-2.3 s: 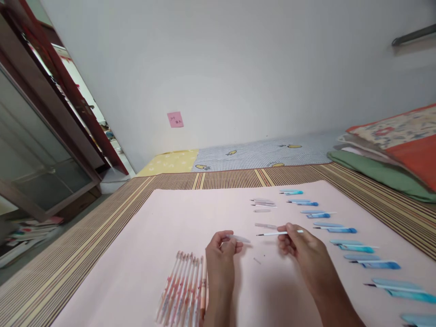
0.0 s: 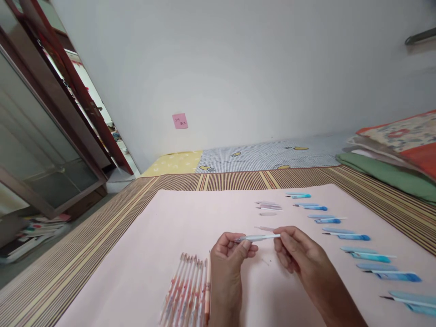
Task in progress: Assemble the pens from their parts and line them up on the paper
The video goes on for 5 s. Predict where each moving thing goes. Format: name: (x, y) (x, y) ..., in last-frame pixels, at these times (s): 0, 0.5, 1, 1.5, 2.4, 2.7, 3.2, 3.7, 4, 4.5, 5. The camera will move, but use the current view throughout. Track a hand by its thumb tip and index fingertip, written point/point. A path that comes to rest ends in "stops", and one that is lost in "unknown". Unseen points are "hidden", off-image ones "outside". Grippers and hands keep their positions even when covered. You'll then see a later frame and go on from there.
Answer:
translucent grey pen grip section: (248, 238) (247, 241) (240, 236) (239, 237) (230, 247) (226, 245) (230, 242) (234, 241) stops
white pen refill: (264, 237) (261, 240) (253, 239) (251, 241) (243, 247) (236, 240) (242, 239) (247, 239) (247, 239) hidden hidden
translucent grey pen barrel: (266, 228) (266, 228) (266, 228) (266, 228) (266, 228) (272, 229) (280, 236) (274, 241) (275, 241) (264, 244) (263, 250)
left hand: (249, 238)/(244, 239) (249, 240)/(246, 240) (231, 231)/(235, 224) (232, 231)/(239, 228) (222, 239)/(231, 242) (221, 244)/(224, 239) (222, 236)/(226, 237) (228, 237)/(231, 237) (227, 234)/(230, 236) (232, 231)/(237, 234) (235, 231)/(243, 233)
right hand: (280, 231)/(275, 236) (274, 235)/(279, 253) (266, 236)/(267, 253) (261, 240)/(262, 255) (255, 246)/(257, 264) (288, 229)/(283, 228) (284, 239)/(284, 242) (280, 243)/(277, 241) (284, 244)/(280, 242) (269, 244)/(265, 244) (263, 249)/(258, 250)

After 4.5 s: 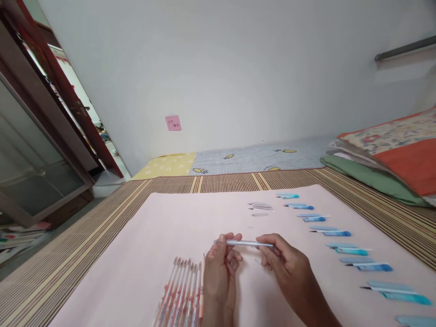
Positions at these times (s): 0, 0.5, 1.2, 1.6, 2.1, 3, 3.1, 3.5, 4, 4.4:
translucent grey pen barrel: (258, 243) (256, 250) (251, 251) (244, 255) (244, 256) (240, 255) (241, 260) (241, 256) (248, 256) (255, 285)
left hand: (226, 233)/(232, 235) (229, 233)/(237, 234) (230, 235)/(234, 240) (232, 241)/(233, 230) (234, 239)/(234, 230) (224, 235)/(226, 236) (225, 237)/(229, 232) (226, 237)/(227, 236) (237, 237)/(233, 251) (238, 248)/(248, 249)
right hand: (262, 244)/(258, 244) (256, 249)/(252, 250) (250, 252)/(248, 256) (246, 255)/(247, 275) (246, 255)/(242, 275) (242, 258)/(248, 279) (241, 260)/(241, 281) (241, 257)/(242, 279) (244, 257)/(248, 268) (246, 261)/(242, 284)

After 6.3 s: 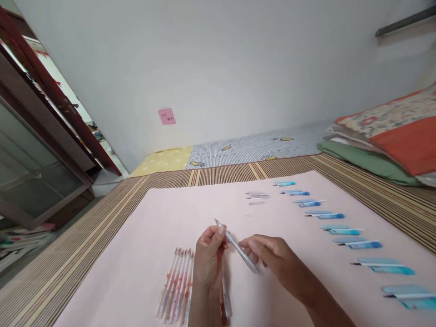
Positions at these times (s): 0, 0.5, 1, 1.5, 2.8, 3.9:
translucent grey pen grip section: (223, 230) (232, 256) (225, 258) stops
translucent grey pen barrel: (245, 257) (238, 290) (226, 292) stops
translucent grey pen barrel: hidden hidden hidden hidden (262, 216) (272, 229)
bunch of grey pen parts with refill: (258, 194) (258, 194) (258, 194) (258, 194) (261, 214) (268, 210)
left hand: (225, 228)/(226, 233) (187, 228)/(189, 225) (195, 228)/(196, 224) (198, 228)/(199, 224) (204, 228)/(205, 223) (205, 229)/(207, 224)
right hand: (247, 241)/(242, 253) (238, 278)/(236, 275) (260, 247)/(256, 254) (253, 220)/(244, 220) (263, 214)/(258, 211) (286, 232)/(283, 239)

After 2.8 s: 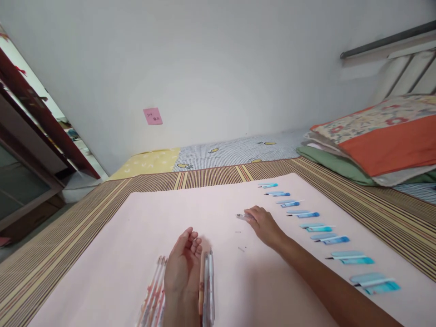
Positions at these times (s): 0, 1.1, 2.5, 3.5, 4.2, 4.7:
translucent grey pen grip section: hidden (252, 218) (248, 219) (250, 213) (230, 235) (220, 234)
white pen refill: hidden (252, 217) (247, 216) (248, 209) (245, 226) (244, 230)
translucent grey pen barrel: (248, 218) (257, 230) (260, 252) (260, 252) hidden hidden
left hand: (189, 234)/(191, 229) (190, 234)/(192, 229) (195, 233)/(196, 229) (201, 232)/(202, 230) (231, 234)/(228, 228) (224, 234)/(216, 229)
right hand: (249, 216)/(244, 213) (269, 232)/(267, 240) (259, 221)/(255, 223) (255, 220)/(254, 220) (241, 235)/(240, 234) (237, 231)/(232, 227)

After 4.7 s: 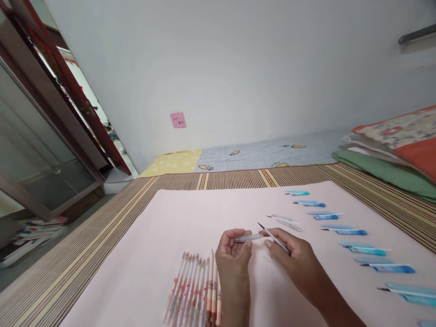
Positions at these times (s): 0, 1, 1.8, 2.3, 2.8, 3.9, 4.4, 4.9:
translucent grey pen grip section: (248, 238) (252, 240) (231, 233) (235, 234) (247, 237) (246, 239) (226, 236) (236, 237)
white pen refill: (274, 238) (281, 226) (262, 237) (261, 239) (261, 242) (261, 242) (230, 232) (247, 236)
translucent grey pen barrel: hidden hidden hidden hidden hidden hidden (285, 262) (283, 237)
left hand: (252, 239)/(242, 233) (258, 242)/(250, 233) (232, 235)/(227, 229) (239, 234)/(234, 230) (254, 239)/(249, 235) (245, 236)/(252, 236) (224, 239)/(225, 229) (230, 235)/(234, 233)
right hand: (266, 238)/(259, 233) (267, 234)/(263, 238) (274, 238)/(265, 239) (273, 243)/(268, 244) (266, 248)/(256, 231) (262, 249)/(256, 226) (297, 261)/(301, 263) (289, 240)/(284, 239)

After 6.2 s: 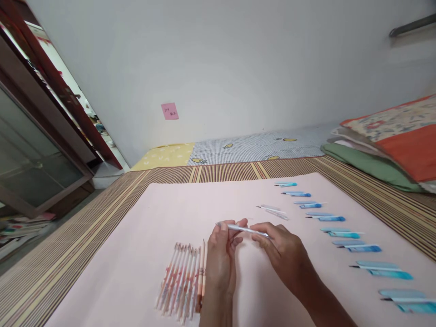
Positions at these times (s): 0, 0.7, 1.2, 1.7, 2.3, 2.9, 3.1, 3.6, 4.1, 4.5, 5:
translucent grey pen barrel: (255, 233) (249, 235) (258, 240) (242, 237) (241, 239) (242, 237) (241, 237) (243, 247) (244, 247) (237, 245) (248, 243)
left hand: (226, 222)/(234, 224) (228, 224)/(235, 225) (232, 223)/(235, 222) (228, 223)/(234, 218) (225, 222)/(232, 218) (228, 225)/(237, 219) (228, 222)/(233, 219) (230, 228)/(236, 216) (226, 228)/(225, 215) (226, 226)/(224, 229) (203, 218)/(209, 214)
right hand: (257, 231)/(251, 230) (255, 233)/(257, 251) (249, 237)/(254, 235) (245, 239)/(246, 250) (246, 237)/(243, 242) (245, 236)/(242, 249) (244, 239)/(241, 241) (246, 238)/(241, 259) (244, 240)/(239, 258) (237, 241)/(232, 256) (246, 245)/(255, 261)

